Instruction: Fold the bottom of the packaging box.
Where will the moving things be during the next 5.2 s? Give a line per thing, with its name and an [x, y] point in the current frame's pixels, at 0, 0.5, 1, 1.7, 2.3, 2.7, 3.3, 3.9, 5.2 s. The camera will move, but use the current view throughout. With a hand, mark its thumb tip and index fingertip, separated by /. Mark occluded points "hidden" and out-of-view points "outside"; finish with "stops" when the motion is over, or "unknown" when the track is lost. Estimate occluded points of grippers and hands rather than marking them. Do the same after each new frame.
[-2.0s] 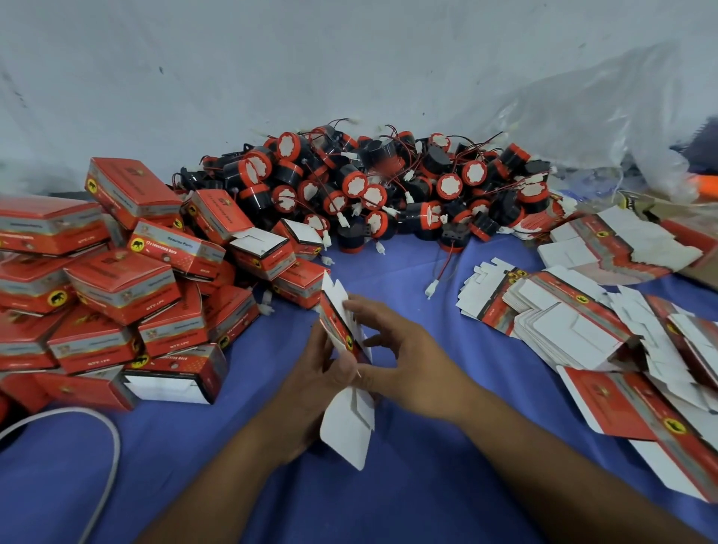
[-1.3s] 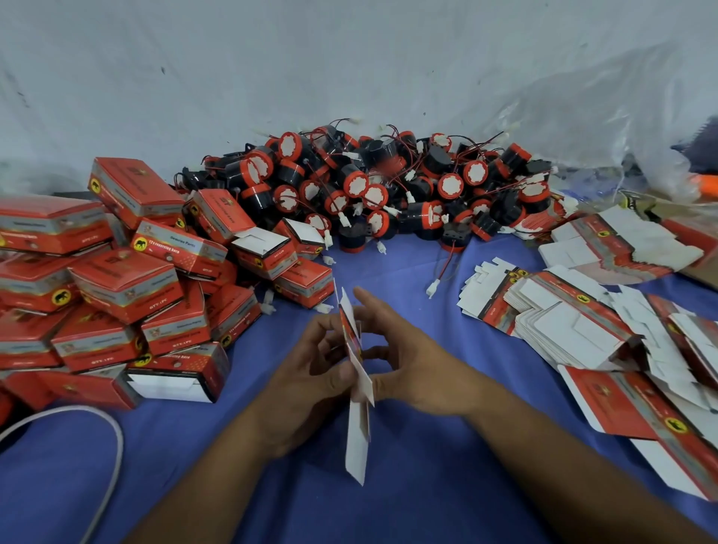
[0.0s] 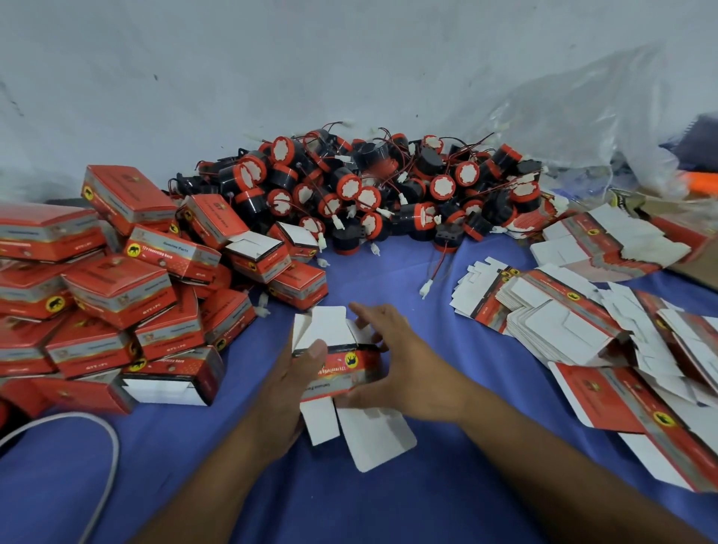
red cardboard packaging box: [340, 370] [346, 352] [357, 344] [357, 359] [372, 364] [378, 374] [346, 348] [348, 352] [355, 352]
left hand: [332, 350]/[348, 333] [307, 318]/[344, 332] [347, 334]/[342, 299] [337, 335]/[339, 323] [376, 363]/[354, 318] [389, 384]/[359, 306] [343, 343]/[334, 300] [379, 370]/[345, 305] [383, 373]/[344, 313]
right hand: [337, 397]/[345, 305] [349, 370]/[363, 287] [363, 325]/[376, 295] [362, 312]/[361, 287] [379, 311]/[372, 317] [376, 308]/[355, 313] [350, 333]/[337, 300] [351, 344]/[344, 310] [361, 329]/[347, 297]

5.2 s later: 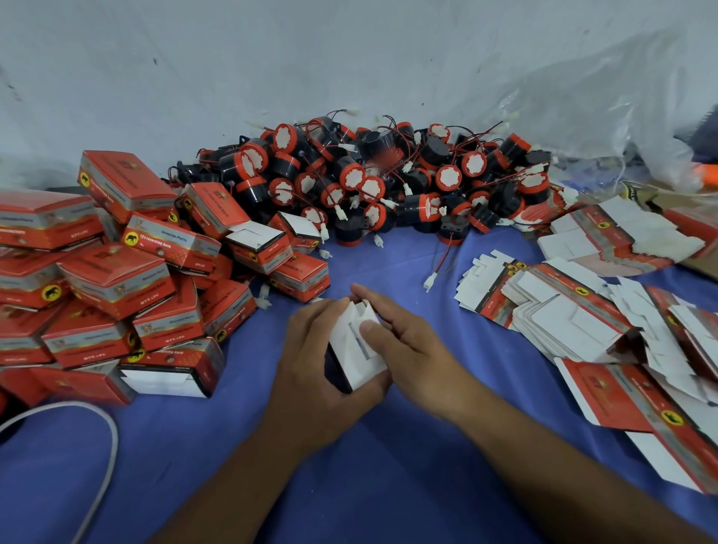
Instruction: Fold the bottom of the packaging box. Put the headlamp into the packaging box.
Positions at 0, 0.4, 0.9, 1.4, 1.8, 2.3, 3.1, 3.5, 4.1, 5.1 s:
red cardboard packaging box: [357, 345] [358, 347] [369, 330] [369, 331] [372, 343] [368, 341] [371, 352] [374, 357] stops
red and black headlamp: [453, 229] [453, 229] [453, 229] [453, 229] [453, 229] [410, 239] [360, 340] [368, 341] stops
left hand: [386, 367]/[347, 306] [386, 363]/[345, 304] [382, 367]/[354, 293] [362, 357]/[351, 334] [365, 364]/[342, 334] [362, 363]/[343, 326] [362, 362]/[363, 326] [372, 361]/[370, 324] [370, 360]/[368, 331] [372, 352]/[370, 327]
right hand: [364, 323]/[349, 289] [365, 317]/[348, 288] [369, 350]/[373, 323] [371, 346]/[391, 316] [444, 277]/[431, 245] [492, 179]/[472, 185] [394, 300]/[387, 304] [397, 325]/[414, 334] [397, 304]/[407, 319] [402, 272]/[394, 242]

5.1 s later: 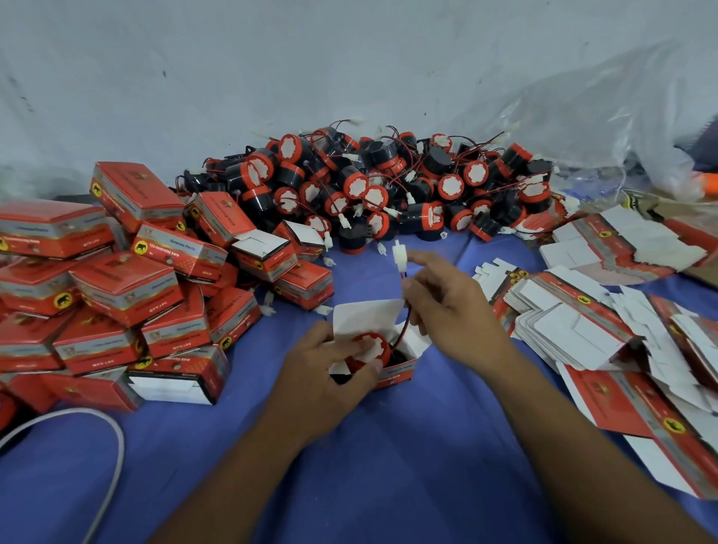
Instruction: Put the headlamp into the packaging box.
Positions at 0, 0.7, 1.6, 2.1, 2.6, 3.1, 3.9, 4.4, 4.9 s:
red cardboard packaging box: [381, 365] [376, 365] [367, 357] [376, 356] [361, 348] [362, 350] [357, 353] [354, 348] [338, 351]
left hand: [376, 360]/[373, 335] [373, 355]/[365, 335] [367, 358]/[335, 327] [375, 352]/[355, 327] [356, 341]/[354, 335] [355, 359]/[350, 334] [340, 346]/[349, 319] [334, 362]/[345, 323] [314, 342]/[325, 321]
right hand: [406, 281]/[397, 251] [386, 318]/[396, 306] [377, 336]/[373, 349] [385, 332]/[393, 339] [354, 339]/[365, 342] [363, 363]/[349, 330] [361, 346]/[341, 314] [360, 355]/[340, 329] [351, 379]/[345, 323]

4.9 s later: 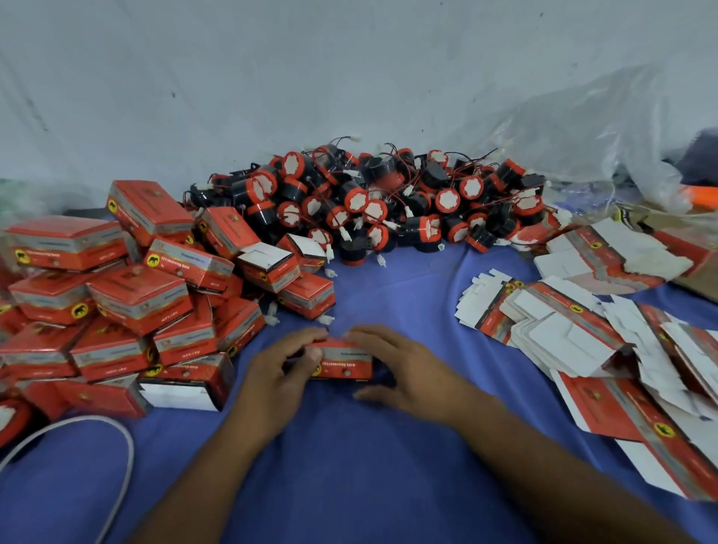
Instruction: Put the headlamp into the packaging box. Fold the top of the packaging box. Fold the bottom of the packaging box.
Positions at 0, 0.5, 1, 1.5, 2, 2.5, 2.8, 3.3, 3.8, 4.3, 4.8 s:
red cardboard packaging box: [340, 359] [341, 348] [320, 232] [234, 244] stops
red cardboard packaging box: [572, 325] [572, 325] [572, 325] [572, 325] [556, 318] [531, 329] [474, 272] [336, 342] [343, 355] stops
left hand: [316, 351]/[327, 330] [340, 367]/[330, 324] [324, 353]/[324, 331] [320, 353]/[327, 347] [325, 355]/[331, 351] [323, 354]/[329, 345] [325, 351]/[331, 341] [342, 342]/[347, 314] [320, 344]/[327, 314] [309, 335]/[335, 318] [325, 354]/[337, 325]
right hand: [353, 386]/[346, 332] [351, 368]/[351, 328] [316, 254]/[335, 226] [269, 262]/[267, 227] [525, 325]/[539, 312] [490, 331]/[542, 297] [453, 268]/[501, 249] [333, 333]/[331, 320] [341, 350]/[349, 302] [340, 355]/[364, 286] [346, 350]/[378, 266]

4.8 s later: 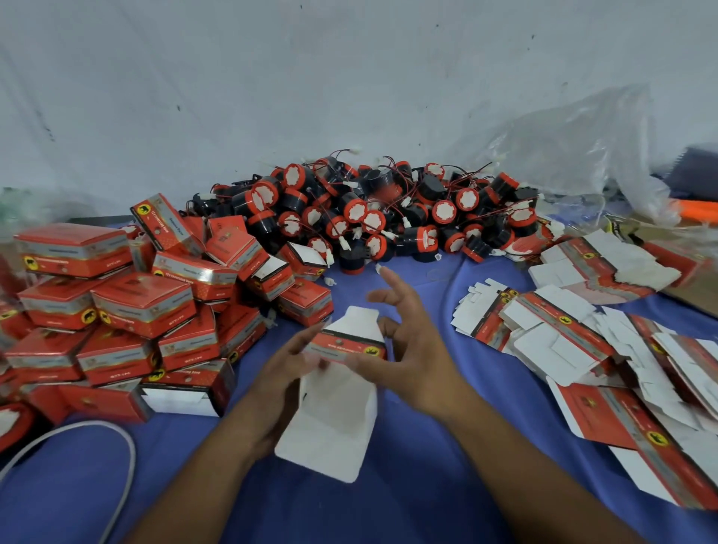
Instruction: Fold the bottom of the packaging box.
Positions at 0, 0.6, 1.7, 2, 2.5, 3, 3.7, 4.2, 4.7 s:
red cardboard packaging box: [343, 353] [351, 352] [359, 369] [364, 365] [378, 339] [363, 363] [328, 348] [342, 351] [339, 352]
left hand: [325, 358]/[336, 330] [353, 380]/[335, 315] [336, 349]/[337, 316] [347, 348]/[346, 334] [372, 365]/[366, 330] [363, 392]/[347, 316] [348, 365]/[323, 312] [358, 376]/[332, 310] [351, 374]/[329, 313]
right hand: [345, 354]/[377, 273] [357, 335]/[358, 302] [366, 326]/[351, 323] [374, 322]/[370, 294] [370, 311]/[360, 289] [349, 349]/[343, 305] [335, 352]/[325, 310] [347, 338]/[338, 311] [354, 322]/[331, 303]

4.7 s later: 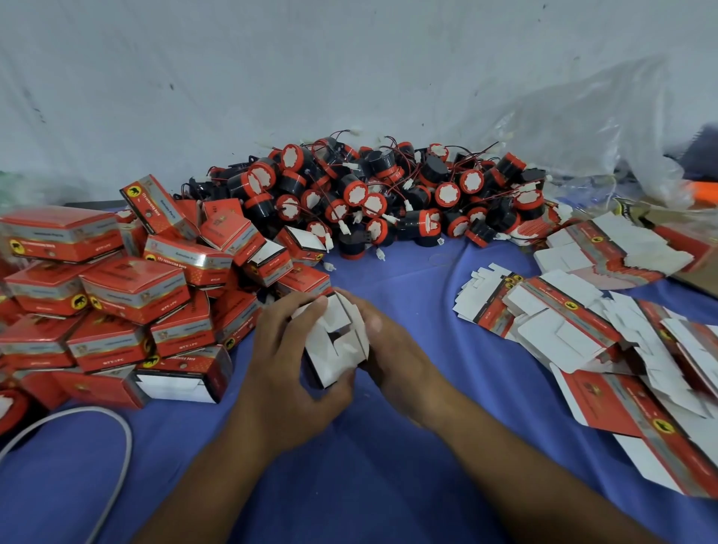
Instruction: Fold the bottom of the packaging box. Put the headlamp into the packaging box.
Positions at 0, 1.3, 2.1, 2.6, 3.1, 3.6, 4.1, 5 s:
red cardboard packaging box: [332, 339] [333, 347] [335, 339] [341, 340] [353, 342] [354, 346] [361, 360] [361, 379]
red and black headlamp: [422, 224] [422, 224] [422, 224] [422, 224] [417, 217] [437, 233] [379, 322] [366, 360]
left hand: [350, 361]/[326, 299] [353, 365]/[325, 298] [326, 364]/[313, 337] [324, 354]/[313, 332] [342, 363]/[318, 330] [339, 366]/[317, 335] [342, 367]/[339, 339] [344, 356]/[349, 364]
right hand: [352, 308]/[329, 288] [335, 327]/[331, 279] [355, 365]/[352, 330] [352, 336]/[376, 364] [402, 216]/[421, 205] [420, 219]/[424, 235] [394, 342]/[361, 325] [344, 335]/[336, 298]

